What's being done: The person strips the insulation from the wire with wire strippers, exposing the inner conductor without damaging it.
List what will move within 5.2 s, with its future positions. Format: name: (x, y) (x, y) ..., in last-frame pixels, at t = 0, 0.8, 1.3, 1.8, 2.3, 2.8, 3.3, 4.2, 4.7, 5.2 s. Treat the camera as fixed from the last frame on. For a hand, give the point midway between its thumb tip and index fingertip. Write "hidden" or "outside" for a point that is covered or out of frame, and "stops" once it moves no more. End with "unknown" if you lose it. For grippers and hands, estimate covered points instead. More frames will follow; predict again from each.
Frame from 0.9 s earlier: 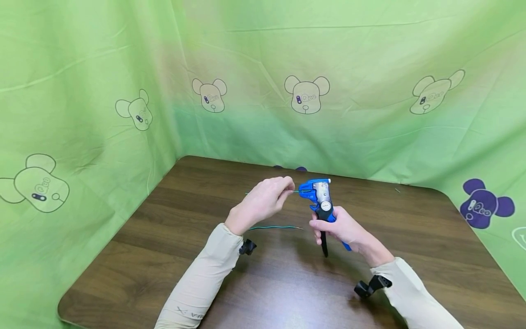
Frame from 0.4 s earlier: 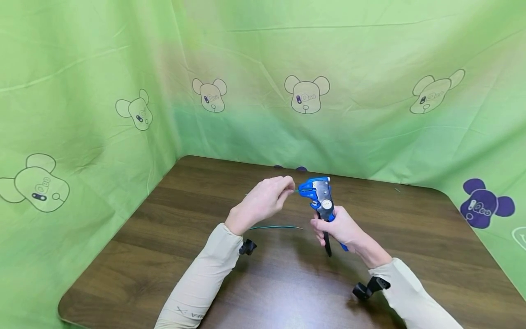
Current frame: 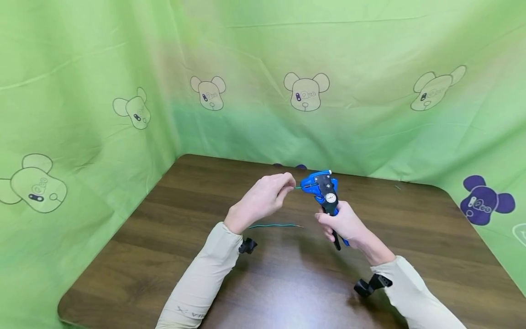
blue and black wire strippers: (330, 200) (328, 200) (328, 200) (329, 200) (339, 197) (341, 197) (346, 199) (353, 202) (353, 207) (354, 212)
green insulated wire: (296, 187) (296, 187) (295, 187) (294, 186) (289, 184) (283, 186) (279, 192) (274, 201) (272, 205) (271, 209)
left hand: (308, 189) (307, 187) (305, 187) (302, 186) (298, 185) (291, 186) (289, 192) (284, 200) (281, 204) (279, 208)
right hand: (333, 219) (330, 219) (330, 218) (332, 217) (339, 212) (343, 206) (353, 206) (364, 206) (365, 210) (369, 216)

